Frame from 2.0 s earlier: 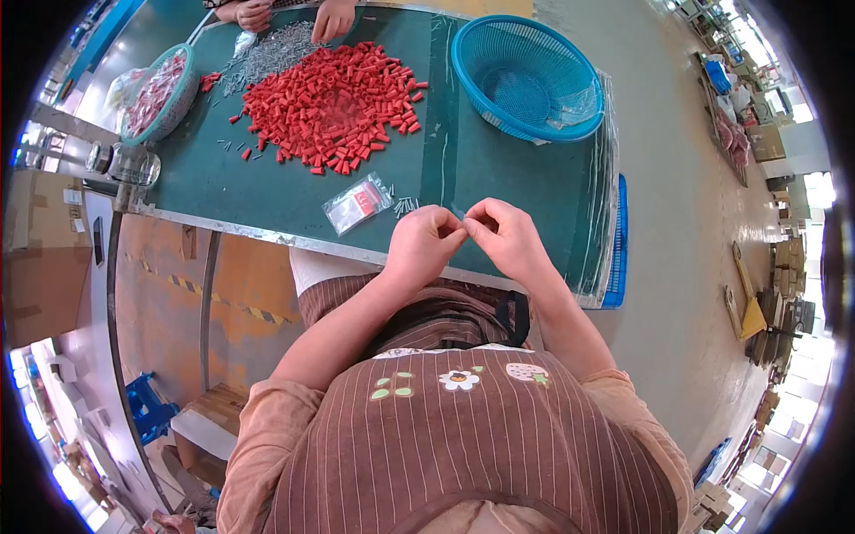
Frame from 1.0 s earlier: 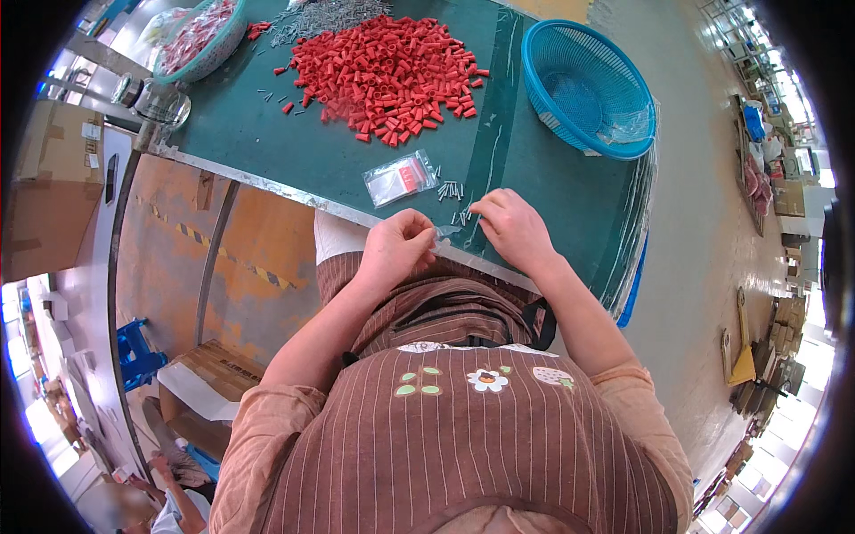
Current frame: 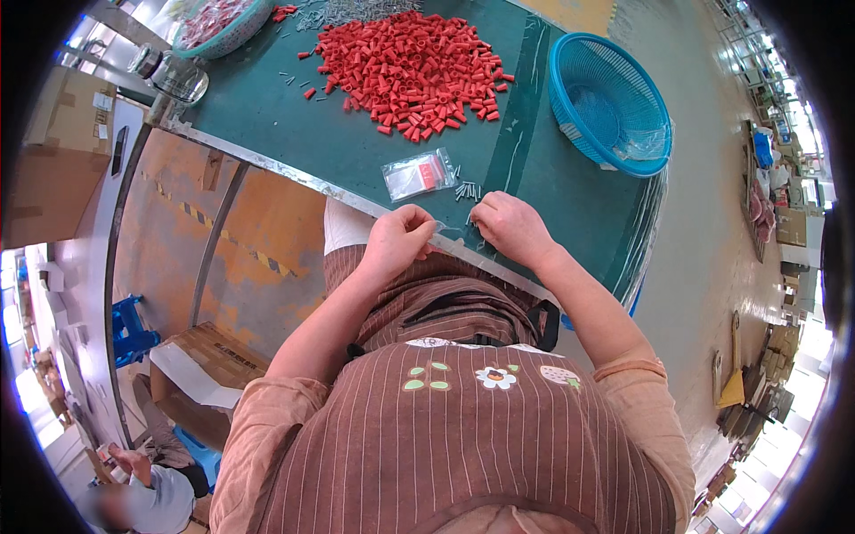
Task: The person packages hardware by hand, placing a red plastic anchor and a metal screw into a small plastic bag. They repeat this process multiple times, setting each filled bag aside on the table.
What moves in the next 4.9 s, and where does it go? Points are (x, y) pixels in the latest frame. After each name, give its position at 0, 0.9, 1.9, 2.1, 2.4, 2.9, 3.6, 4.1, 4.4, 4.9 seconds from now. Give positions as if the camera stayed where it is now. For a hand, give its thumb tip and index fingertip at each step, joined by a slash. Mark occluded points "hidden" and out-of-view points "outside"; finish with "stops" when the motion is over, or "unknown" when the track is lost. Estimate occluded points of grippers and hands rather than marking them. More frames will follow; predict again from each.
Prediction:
small clear zip bag: (444, 226) (449, 230) (432, 223) (438, 221) (432, 213) (449, 207) (466, 204) (478, 203) (472, 192) (431, 177)
left hand: (433, 226)/(431, 230) (434, 227)/(432, 232) (419, 221)/(419, 227) (426, 218)/(424, 224) (421, 213)/(419, 218) (437, 206)/(431, 210) (477, 205)/(469, 203) (470, 193)/(468, 199) (456, 192)/(455, 199) (436, 192)/(431, 194)
right hand: (485, 223)/(486, 223) (482, 227)/(484, 225) (465, 215)/(468, 215) (474, 198)/(480, 195) (471, 204)/(475, 196) (476, 197)/(470, 199) (491, 209)/(492, 205) (493, 212)/(486, 208) (496, 198)/(493, 198) (488, 124)/(482, 109)

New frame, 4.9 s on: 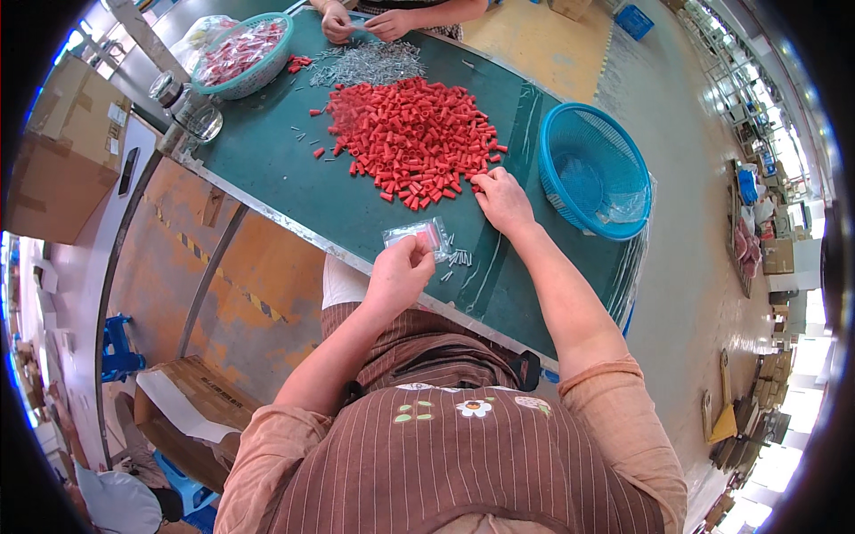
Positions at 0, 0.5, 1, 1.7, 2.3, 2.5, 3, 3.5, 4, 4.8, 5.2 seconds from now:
small clear zip bag: (427, 244) (429, 240) (456, 246) (466, 256) (477, 260) (473, 256) (475, 275) (489, 276) (495, 288) (506, 307) (505, 299)
red plastic anchor: (476, 188) (482, 206) (475, 224) (462, 254) (475, 261) (472, 257) (479, 272) (486, 287) (492, 297) (501, 314) (502, 306)
left hand: (431, 259)/(427, 260) (422, 240)/(419, 244) (450, 250)/(444, 243) (461, 256)/(455, 258) (473, 268)/(469, 261) (469, 261)/(465, 259) (481, 272)/(474, 271) (485, 283)/(479, 279) (474, 292)/(464, 290) (501, 300)/(494, 303) (501, 297)/(497, 300)
right hand: (482, 193)/(477, 179) (486, 212)/(489, 208) (460, 247)/(462, 253) (482, 269)/(482, 252) (483, 260)/(483, 252) (491, 274)/(491, 257) (490, 283)/(487, 273) (499, 286)/(500, 279) (487, 306)/(487, 294) (522, 309)/(524, 304) (521, 300)/(524, 290)

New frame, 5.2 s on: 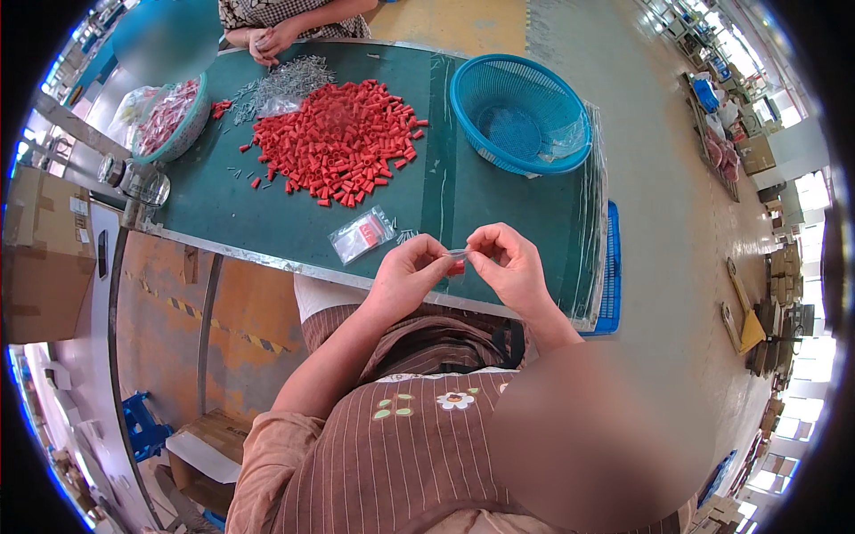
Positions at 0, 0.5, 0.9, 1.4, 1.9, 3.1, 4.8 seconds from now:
small clear zip bag: (457, 260) (454, 252) (478, 251) (509, 251) hidden hidden hidden
red plastic anchor: (456, 268) (452, 253) (476, 253) (510, 252) hidden hidden hidden
left hand: (452, 260)/(449, 264) (442, 253)/(441, 252) (469, 253)/(466, 251) (417, 273)/(413, 266) (398, 312)/(398, 305) (425, 272)/(421, 273) (248, 302)/(247, 295)
right hand: (473, 257)/(473, 246) (472, 253)/(469, 240) (486, 250)/(486, 238) (527, 241)/(528, 231) (641, 243)/(642, 237) (538, 252)/(535, 247) (500, 235)/(495, 232)

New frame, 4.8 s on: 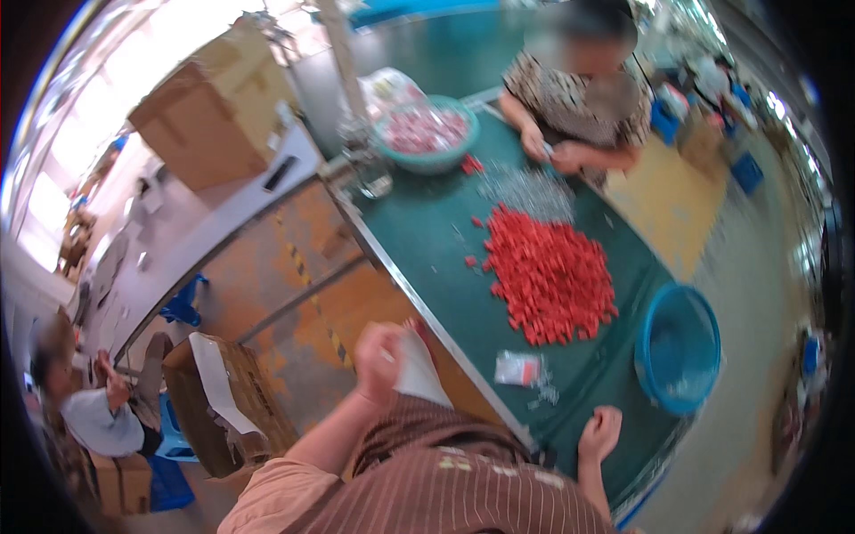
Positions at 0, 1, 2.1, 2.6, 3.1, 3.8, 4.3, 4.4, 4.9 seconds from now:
clear plastic outer bag: (520, 368) (530, 359) (462, 288) (466, 288) (468, 289) (466, 288) (461, 289) (461, 289) (458, 279)
stack of small red-edged zip bags: (517, 370) (526, 359) (459, 289) (463, 290) (465, 290) (464, 290) (459, 291) (459, 290) (456, 281)
handful of metal screws: hidden hidden hidden hidden (533, 195) (547, 194) (554, 196) (564, 201) (604, 352)
left hand: (398, 345)/(404, 341) (514, 368)/(508, 357) (461, 300)/(450, 297) (464, 304)/(455, 296) (464, 304)/(455, 297) (462, 304)/(454, 296) (462, 302)/(451, 300) (463, 297)/(450, 298) (454, 289)/(445, 289)
right hand: (599, 422)/(598, 418) (595, 405)/(598, 396) (513, 198)/(541, 183) (512, 202)/(535, 186) (523, 199)/(533, 186) (539, 175)/(537, 176) (553, 176)/(551, 178) (563, 181)/(560, 183) (608, 332)/(603, 328)

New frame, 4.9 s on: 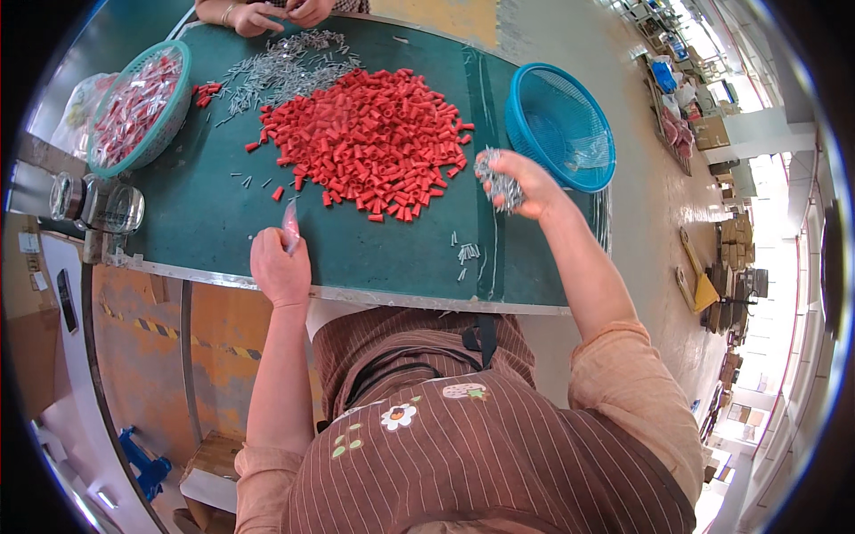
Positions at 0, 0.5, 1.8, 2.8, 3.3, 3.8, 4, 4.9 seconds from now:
clear plastic outer bag: (290, 227) (286, 225) (292, 224) (276, 194) (352, 216) (495, 308) (488, 298) (497, 253)
stack of small red-edged zip bags: (290, 231) (286, 229) (293, 228) (274, 194) (351, 221) (492, 311) (485, 301) (496, 256)
handful of metal screws: (498, 183) (467, 234) (483, 253) stops
left hand: (293, 236)/(286, 246) (289, 232)/(281, 247) (296, 232)/(286, 244) (295, 203)/(284, 202) (356, 246)/(346, 241) (502, 318)/(496, 301) (493, 303)/(491, 295) (490, 262)/(485, 257)
right hand: (490, 161)/(478, 158) (466, 237)/(463, 220) (484, 219)/(483, 212) (542, 213)/(532, 204) (556, 212)/(545, 201) (527, 316)/(527, 298) (525, 308)/(529, 294) (526, 269)/(535, 259)

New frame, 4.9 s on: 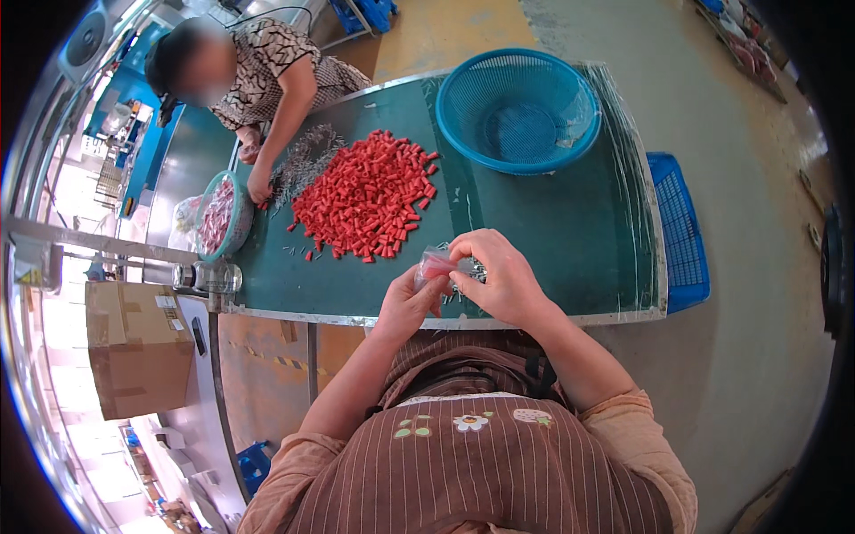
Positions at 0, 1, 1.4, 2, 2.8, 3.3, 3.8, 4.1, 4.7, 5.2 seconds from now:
clear plastic outer bag: (434, 267) (444, 290) (433, 306) (426, 305) (418, 309) (421, 296) (421, 289) (420, 291) (355, 281) (298, 267)
stack of small red-edged zip bags: (434, 270) (445, 289) (435, 304) (429, 302) (418, 299) (424, 284) (429, 270) (442, 254) (513, 203) (556, 212)
left hand: (443, 276)/(449, 271) (444, 291)/(453, 295) (435, 306)/(446, 303) (423, 311)/(428, 315) (414, 306)/(425, 309) (407, 309)/(417, 305) (401, 304)/(417, 302) (395, 306)/(411, 303) (342, 297)/(346, 300) (290, 279)/(291, 274)
right hand: (460, 276)/(464, 265) (466, 278)/(452, 272) (452, 312)/(448, 295) (434, 312)/(430, 300) (426, 309)/(423, 298) (429, 284)/(424, 284) (432, 268)/(430, 272) (444, 247)/(439, 249) (521, 202)/(515, 199) (564, 211)/(563, 206)

